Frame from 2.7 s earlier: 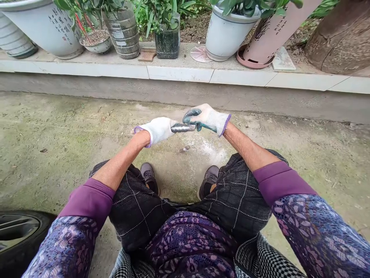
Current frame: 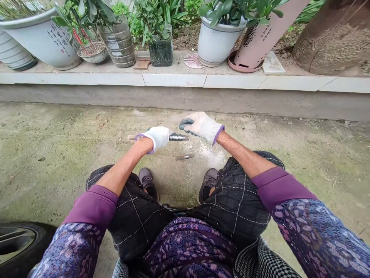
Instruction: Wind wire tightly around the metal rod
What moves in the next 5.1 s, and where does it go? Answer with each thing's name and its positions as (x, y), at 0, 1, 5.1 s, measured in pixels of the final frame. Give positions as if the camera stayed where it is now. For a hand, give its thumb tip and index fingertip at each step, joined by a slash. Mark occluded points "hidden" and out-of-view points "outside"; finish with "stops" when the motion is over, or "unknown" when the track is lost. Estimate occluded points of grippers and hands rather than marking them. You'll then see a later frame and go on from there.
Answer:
wire-wrapped metal rod: hidden (173, 138) (165, 116)
right hand: (184, 128)/(180, 130) (184, 129)/(181, 132) (172, 142)/(173, 139)

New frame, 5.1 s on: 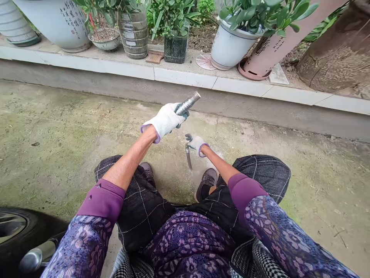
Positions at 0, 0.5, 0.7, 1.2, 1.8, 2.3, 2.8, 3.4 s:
wire-wrapped metal rod: (180, 110) (178, 116) (177, 118) (176, 122) (182, 128) (177, 111) (175, 111) (174, 115)
short curved metal piece: (188, 157) (184, 160) (192, 156) (185, 149) (197, 158) (186, 155) (188, 155) (184, 154)
right hand: (179, 138)/(180, 135) (188, 130)/(187, 134) (191, 127)/(192, 132) (190, 132)/(188, 133) (197, 123)/(194, 124) (194, 122)/(190, 118) (172, 134)/(175, 132) (180, 139)/(178, 140)

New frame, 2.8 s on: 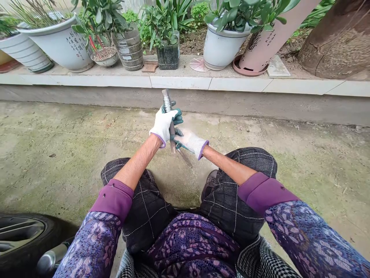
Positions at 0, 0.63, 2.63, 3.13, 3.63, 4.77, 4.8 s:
wire-wrapped metal rod: (169, 116) (168, 120) hidden (170, 140) (172, 152) (175, 141) (175, 138)
short curved metal piece: (185, 158) (181, 157) (184, 164) (185, 167) (181, 165) (187, 158) (187, 157)
left hand: (180, 111)/(175, 103) (179, 122)/(178, 123) unknown
right hand: (168, 138)/(171, 136) (176, 142)/(174, 143) (184, 151)/(184, 154) (182, 139)/(183, 139) (182, 150)/(184, 154) (186, 137)/(183, 138) (186, 137)/(183, 137)

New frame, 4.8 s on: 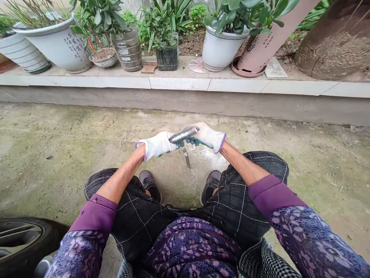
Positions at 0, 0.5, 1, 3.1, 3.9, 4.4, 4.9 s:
wire-wrapped metal rod: (175, 139) (171, 144) (167, 133) hidden (165, 129) (175, 146) (168, 134)
short curved metal piece: (187, 158) (186, 165) (185, 162) (185, 163) (179, 148) (199, 163) (175, 147)
left hand: (177, 146)/(174, 143) (164, 145)/(165, 147) (165, 135)/(166, 136) unknown
right hand: (186, 138)/(183, 138) (185, 135)/(183, 137) (179, 142)/(178, 145) (183, 148)/(182, 151) (180, 137)/(179, 138) (187, 144)/(185, 147) (181, 140)/(180, 140)

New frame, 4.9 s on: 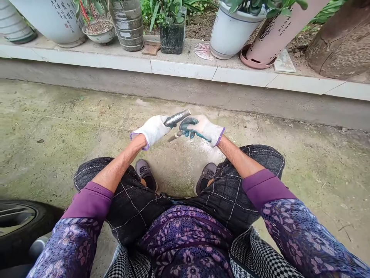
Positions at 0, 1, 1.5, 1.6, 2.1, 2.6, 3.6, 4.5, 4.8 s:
wire-wrapped metal rod: (168, 122) (168, 120) (175, 139) (174, 137) (165, 114) (173, 136) (174, 135) stops
short curved metal piece: (175, 137) (171, 136) (209, 153) (206, 147) (177, 145) (192, 153) (187, 148) (185, 150) (192, 148)
left hand: (171, 127)/(173, 127) (170, 122)/(171, 122) (165, 137)/(169, 139) (167, 137)/(170, 139) (165, 119)/(168, 118) (167, 137)/(167, 139) (167, 133)/(169, 134) (164, 130)/(167, 131) (170, 137)/(172, 138)
right hand: (182, 129)/(181, 129) (181, 129)/(179, 130) (189, 135)/(186, 137) (189, 133)/(185, 135) (182, 132)/(180, 133) (188, 132)/(184, 133) (188, 130)/(184, 131) (188, 130)/(184, 131) (183, 129)/(182, 129)

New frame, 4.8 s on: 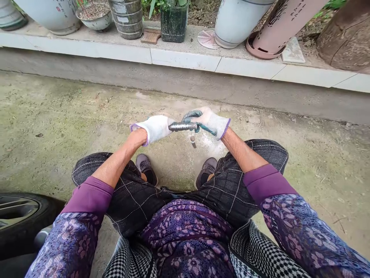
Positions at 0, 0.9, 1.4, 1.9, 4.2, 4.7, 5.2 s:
wire-wrapped metal rod: (172, 127) (171, 122) (170, 120) (171, 118) (166, 105) (166, 107) (165, 109)
short curved metal piece: (193, 142) (200, 144) (164, 143) (187, 142) (185, 139) (186, 142) (178, 147)
right hand: (184, 123)/(183, 123) (185, 122)/(184, 122) (187, 127)/(184, 128) (188, 119)/(185, 120) (184, 117)/(183, 120) (189, 126)/(186, 127) (181, 134)/(179, 134)

